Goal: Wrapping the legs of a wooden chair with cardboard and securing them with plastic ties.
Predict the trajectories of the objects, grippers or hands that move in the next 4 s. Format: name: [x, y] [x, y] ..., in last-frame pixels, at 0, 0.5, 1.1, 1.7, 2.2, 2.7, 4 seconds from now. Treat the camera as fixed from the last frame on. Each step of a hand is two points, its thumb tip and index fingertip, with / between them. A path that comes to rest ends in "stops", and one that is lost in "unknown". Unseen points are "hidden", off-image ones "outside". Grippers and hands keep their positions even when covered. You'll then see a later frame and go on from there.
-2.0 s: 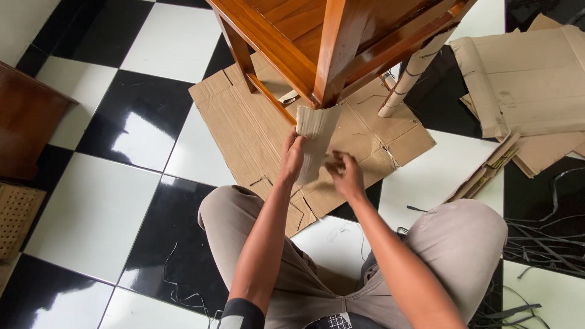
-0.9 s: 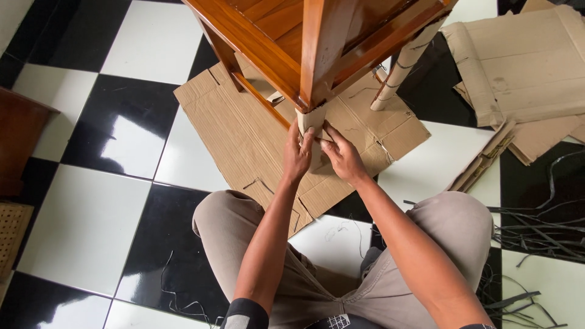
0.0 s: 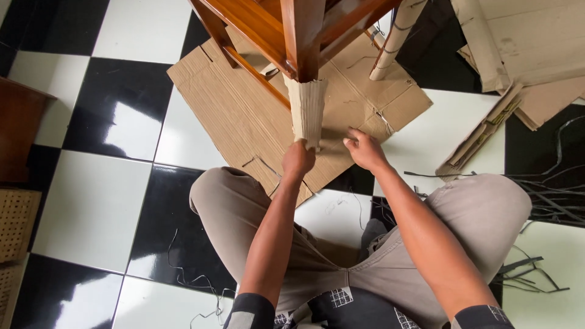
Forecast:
black plastic tie: [262, 162] [262, 162] [288, 173] [332, 168] [358, 143] [365, 117] [330, 96]
thin black plastic tie: hidden hidden hidden hidden hidden [329, 191] [307, 208]
left hand: [314, 150]/[307, 144] [311, 188]/[305, 179] [298, 194]/[292, 188] [333, 166]/[332, 160] [345, 175]/[345, 170] [331, 184]/[326, 183] [332, 106]/[310, 92]
right hand: [345, 142]/[347, 132] [338, 172]/[337, 167] [324, 176]/[320, 171] [336, 146]/[335, 152] [360, 133]/[360, 135] [363, 116]/[362, 121] [336, 102]/[334, 104]

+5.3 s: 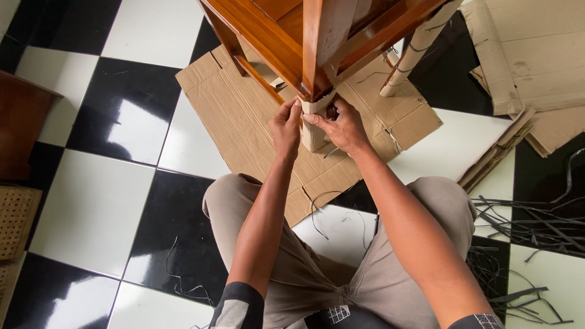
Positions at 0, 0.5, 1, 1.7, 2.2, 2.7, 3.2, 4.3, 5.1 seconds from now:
left hand: [298, 104]/[299, 96] [302, 113]/[304, 115] [309, 119]/[309, 119] [317, 122]/[317, 124] [319, 128]/[317, 127] [310, 128]/[309, 117] [311, 123]/[308, 124] [307, 116]/[309, 117] [315, 126]/[311, 115]
right hand: [300, 114]/[319, 109] [308, 110]/[327, 99] [331, 111]/[326, 114] [316, 139]/[312, 141] [317, 117]/[317, 118] [315, 118]/[315, 119] [315, 123]/[309, 119] [316, 118]/[316, 121] [318, 123]/[315, 121]

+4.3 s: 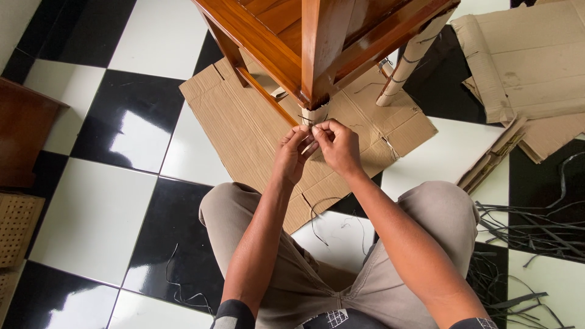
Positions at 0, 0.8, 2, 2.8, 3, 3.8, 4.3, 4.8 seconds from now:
left hand: [305, 128]/[308, 129] [314, 138]/[310, 127] [294, 127]/[292, 128] [306, 143]/[306, 141] [306, 140]/[305, 140] [307, 133]/[311, 131] [307, 135]/[309, 133] [308, 139]/[310, 137]
right hand: [314, 129]/[314, 132] [317, 134]/[313, 133] [328, 130]/[331, 129] [317, 133]/[314, 129] [314, 135]/[310, 132] [318, 132]/[316, 131] [318, 132]/[318, 131] [317, 139]/[315, 137]

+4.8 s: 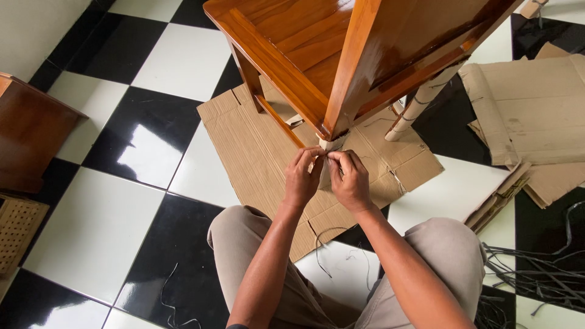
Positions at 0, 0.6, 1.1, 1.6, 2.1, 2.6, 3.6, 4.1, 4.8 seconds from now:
thin black plastic tie: [316, 244] [316, 244] [316, 244] [316, 244] [316, 244] [316, 244] [332, 191] [344, 191] [342, 193]
left hand: [320, 157]/[323, 155] [324, 160]/[325, 158] [319, 152]/[319, 152] [315, 150]/[315, 150] [314, 163]/[313, 157] [315, 174]/[321, 168] [328, 190]/[330, 186] [338, 190]/[341, 188] [336, 177]/[338, 176]
right hand: [330, 158]/[328, 156] [331, 158]/[329, 157] [336, 159]/[337, 159] [332, 167]/[334, 168] [319, 191]/[323, 193] [340, 239]/[337, 233] [342, 192]/[337, 190] [352, 178]/[347, 180] [341, 195]/[340, 196]

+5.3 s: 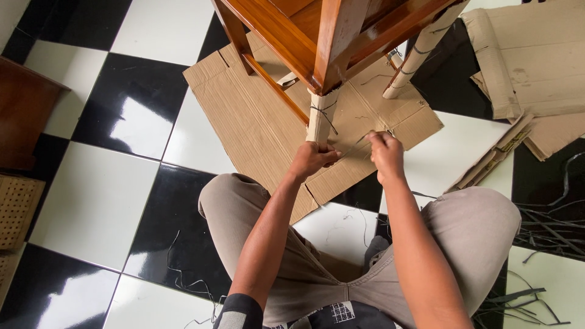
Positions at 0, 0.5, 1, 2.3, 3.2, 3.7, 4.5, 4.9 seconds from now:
thin black plastic tie: [343, 151] [311, 160] [327, 148] [319, 117] [321, 131] [321, 142] [316, 137] [318, 136]
left hand: [340, 156]/[337, 156] [318, 161]/[316, 159] [328, 155]/[330, 149] [305, 120]/[305, 108] [316, 133]/[317, 136] [324, 135]/[322, 137] [326, 141]/[323, 140] [320, 145]/[321, 136]
right hand: [371, 132]/[365, 137] [419, 132]/[422, 134] [329, 150]/[326, 151] [338, 112]/[335, 114] [337, 137]/[334, 140] [325, 146]/[322, 149] [317, 136]/[320, 133] [324, 133]/[324, 132]

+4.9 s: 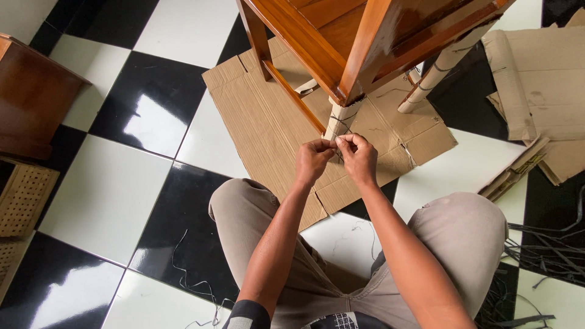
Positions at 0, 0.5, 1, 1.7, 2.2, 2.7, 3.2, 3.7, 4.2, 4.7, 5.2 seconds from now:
left hand: [333, 153]/[335, 144] [341, 144]/[340, 142] [331, 145]/[329, 146] [320, 132]/[333, 138] [324, 132]/[335, 139] [332, 151]/[332, 146] [323, 140]/[321, 139] [318, 134]/[317, 135] [330, 142]/[327, 143] [336, 148]/[334, 146] [330, 155]/[334, 148]
right hand: [339, 142]/[339, 141] [335, 146]/[332, 141] [340, 147]/[333, 140] [336, 144]/[335, 145] [338, 145]/[338, 144] [337, 146]/[336, 145] [347, 146]/[348, 145] [346, 150]/[347, 148] [342, 153]/[342, 153] [340, 148]/[338, 145] [335, 140]/[334, 140]

